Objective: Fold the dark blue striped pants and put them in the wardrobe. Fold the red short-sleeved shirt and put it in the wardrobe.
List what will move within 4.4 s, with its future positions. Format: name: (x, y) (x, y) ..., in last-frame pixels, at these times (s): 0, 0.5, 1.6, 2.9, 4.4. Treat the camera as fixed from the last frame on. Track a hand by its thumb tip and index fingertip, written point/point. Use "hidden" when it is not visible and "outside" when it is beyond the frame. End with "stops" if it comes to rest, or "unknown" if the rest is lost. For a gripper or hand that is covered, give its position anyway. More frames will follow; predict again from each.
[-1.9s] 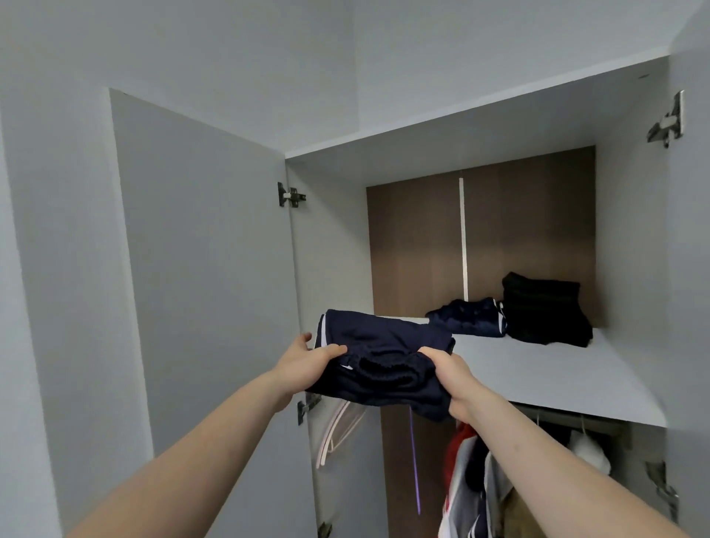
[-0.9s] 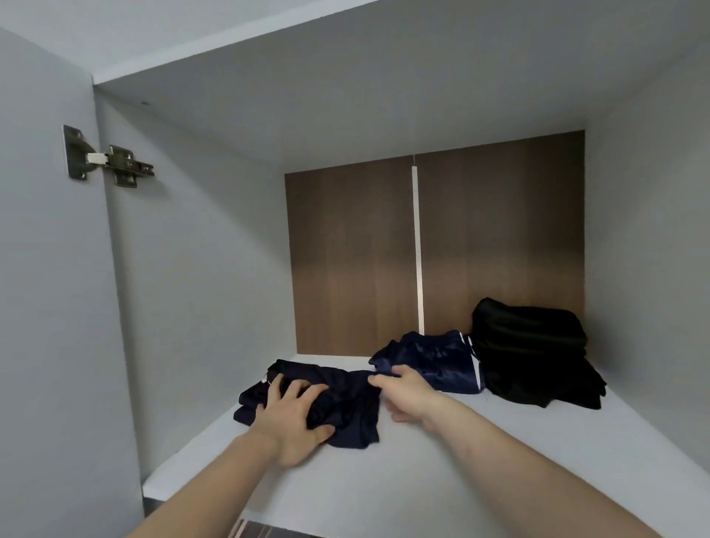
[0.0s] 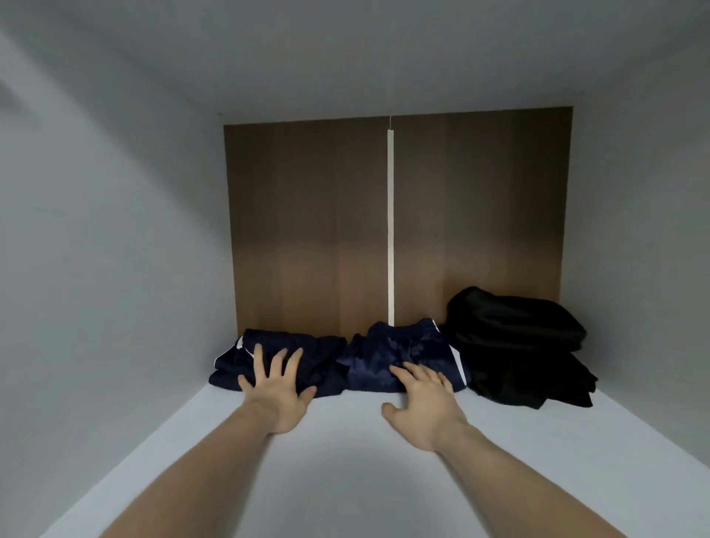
left hand: (313, 382)/(297, 346) (305, 437)/(284, 393) unknown
right hand: (385, 399)/(392, 360) (352, 415)/(348, 381) unknown

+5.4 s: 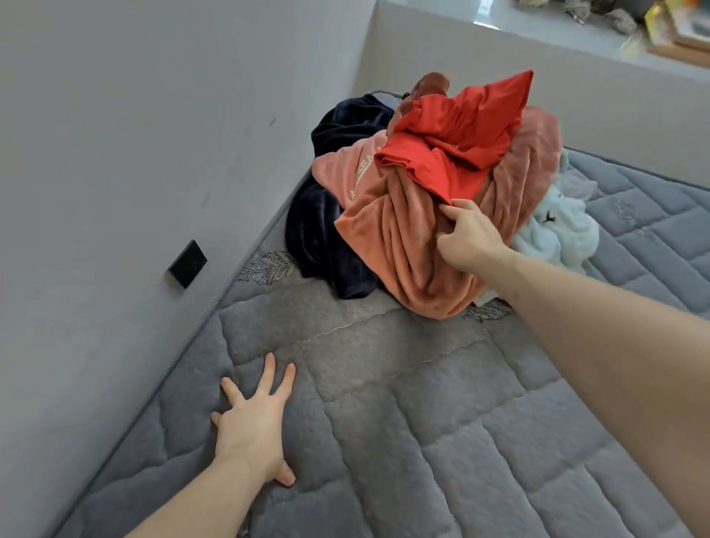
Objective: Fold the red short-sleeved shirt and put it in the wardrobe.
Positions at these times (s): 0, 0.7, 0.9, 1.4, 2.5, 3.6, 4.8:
red short-sleeved polo shirt: (455, 135) outside outside hidden hidden hidden hidden
left hand: (298, 481)/(291, 358) outside/(299, 519) outside unknown
right hand: (443, 233)/(443, 205) outside unknown

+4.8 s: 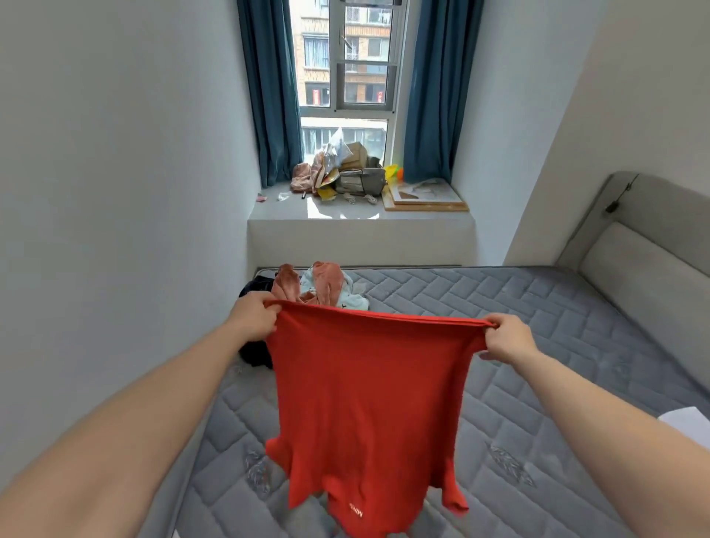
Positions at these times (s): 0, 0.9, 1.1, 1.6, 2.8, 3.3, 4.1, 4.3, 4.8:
red short-sleeved polo shirt: (368, 405) (363, 402) (357, 482) (357, 524) (359, 493) (398, 479) (400, 516) (401, 508) (400, 511)
left hand: (277, 309)/(280, 315) (285, 440)/(297, 438) outside (295, 530)/(296, 527) (298, 437)/(297, 442) (390, 421)/(388, 421) outside outside (379, 504)/(374, 481)
right hand: (492, 335)/(475, 336) (466, 431)/(449, 425) (456, 534)/(442, 534) outside/(421, 532) (412, 478)/(413, 456) (442, 476)/(439, 457) outside/(441, 536) outside (440, 483)/(447, 474)

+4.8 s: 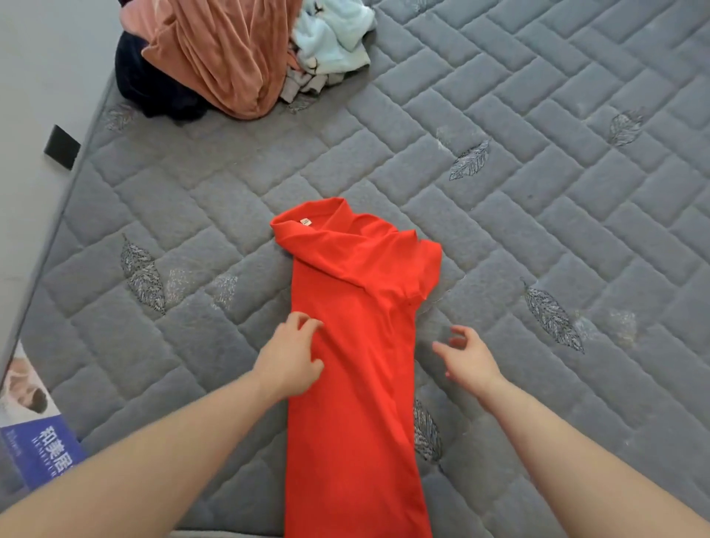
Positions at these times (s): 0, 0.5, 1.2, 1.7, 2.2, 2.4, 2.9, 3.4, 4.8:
red short-sleeved polo shirt: (355, 372) (354, 344) (334, 324) (336, 336) (335, 416) (343, 434) (345, 437) (344, 397) (350, 408)
left hand: (320, 360)/(321, 323) (313, 322)/(312, 260) (293, 231)/(270, 227) (303, 243)/(304, 239) (299, 367)/(306, 355) (284, 438)/(314, 409) (310, 362)/(293, 318) (318, 336)/(319, 325) (320, 436)/(315, 424)
right hand: (431, 343)/(448, 328) (403, 266)/(415, 262) (352, 274)/(355, 254) (353, 253)/(346, 238) (386, 351)/(363, 347) (401, 404)/(381, 401) (348, 366)/(384, 329) (378, 341)/(372, 325) (386, 417)/(385, 388)

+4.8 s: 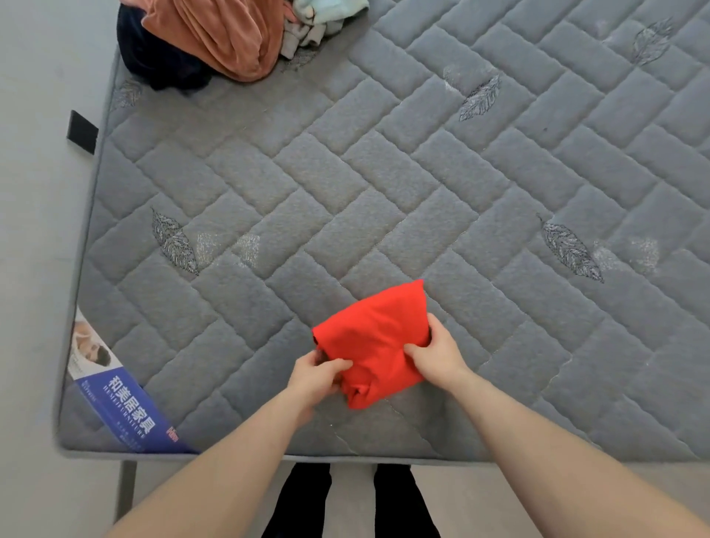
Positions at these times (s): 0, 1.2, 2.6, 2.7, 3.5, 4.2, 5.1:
left hand: (349, 369)/(344, 359) (394, 311)/(399, 308) unknown
right hand: (408, 349)/(406, 324) (387, 384)/(394, 381) unknown

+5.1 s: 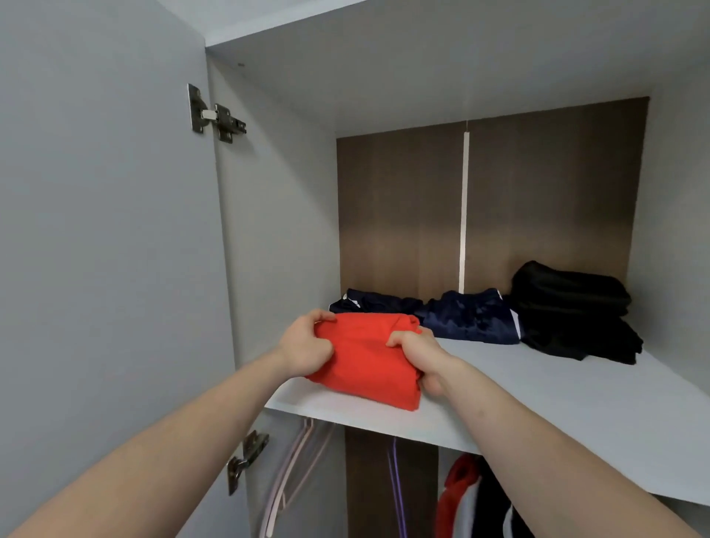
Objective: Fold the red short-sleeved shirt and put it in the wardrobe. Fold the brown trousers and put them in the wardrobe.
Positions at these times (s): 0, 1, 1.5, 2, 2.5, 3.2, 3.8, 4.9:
red short-sleeved polo shirt: (366, 357) (334, 339) (337, 339) (337, 339) (337, 339) hidden hidden hidden
left hand: (318, 350)/(336, 322) (382, 356)/(366, 326) (378, 372)/(357, 337) (370, 396)/(358, 373) (361, 440)/(355, 397) unknown
right hand: (388, 345)/(392, 332) (409, 377)/(412, 359) (417, 378)/(417, 359) (408, 392)/(405, 365) (404, 401)/(396, 367) unknown

